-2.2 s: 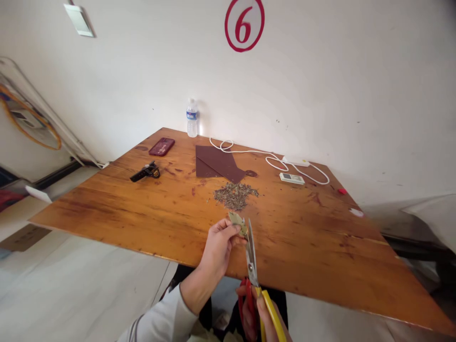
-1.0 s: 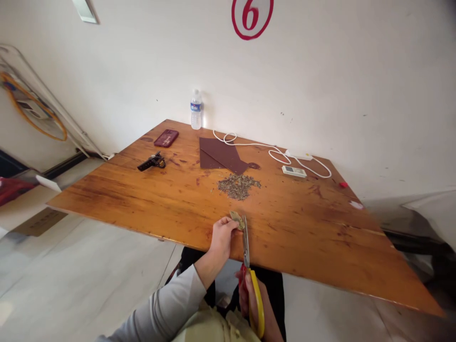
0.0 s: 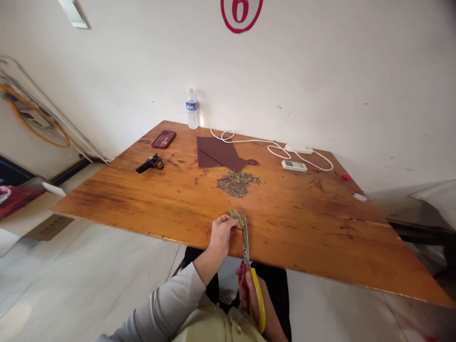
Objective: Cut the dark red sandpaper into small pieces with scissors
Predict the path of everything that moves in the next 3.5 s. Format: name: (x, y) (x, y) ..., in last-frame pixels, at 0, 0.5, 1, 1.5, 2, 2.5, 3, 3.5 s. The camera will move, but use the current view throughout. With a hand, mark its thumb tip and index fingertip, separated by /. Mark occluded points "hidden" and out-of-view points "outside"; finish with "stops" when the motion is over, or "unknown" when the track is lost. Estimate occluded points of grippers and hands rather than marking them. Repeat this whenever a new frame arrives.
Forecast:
right hand: (248, 266)/(236, 276) (247, 265)/(237, 278) (250, 267)/(242, 280) (250, 267)/(240, 281) (252, 268)/(240, 277) (252, 269)/(242, 278) (251, 269)/(246, 286) (247, 269)/(244, 282)

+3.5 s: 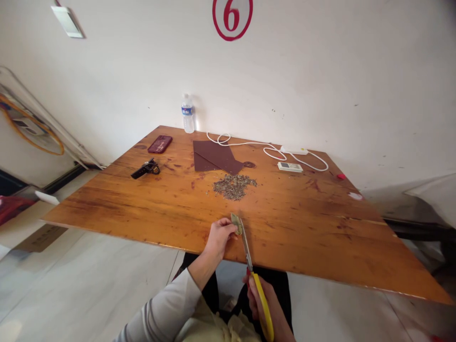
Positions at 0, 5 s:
small olive-green leaf-like scrap: (237, 223) (242, 240)
left hand: (239, 228)/(233, 229) (243, 239)/(237, 240)
right hand: (245, 273)/(243, 287) (251, 271)/(239, 276)

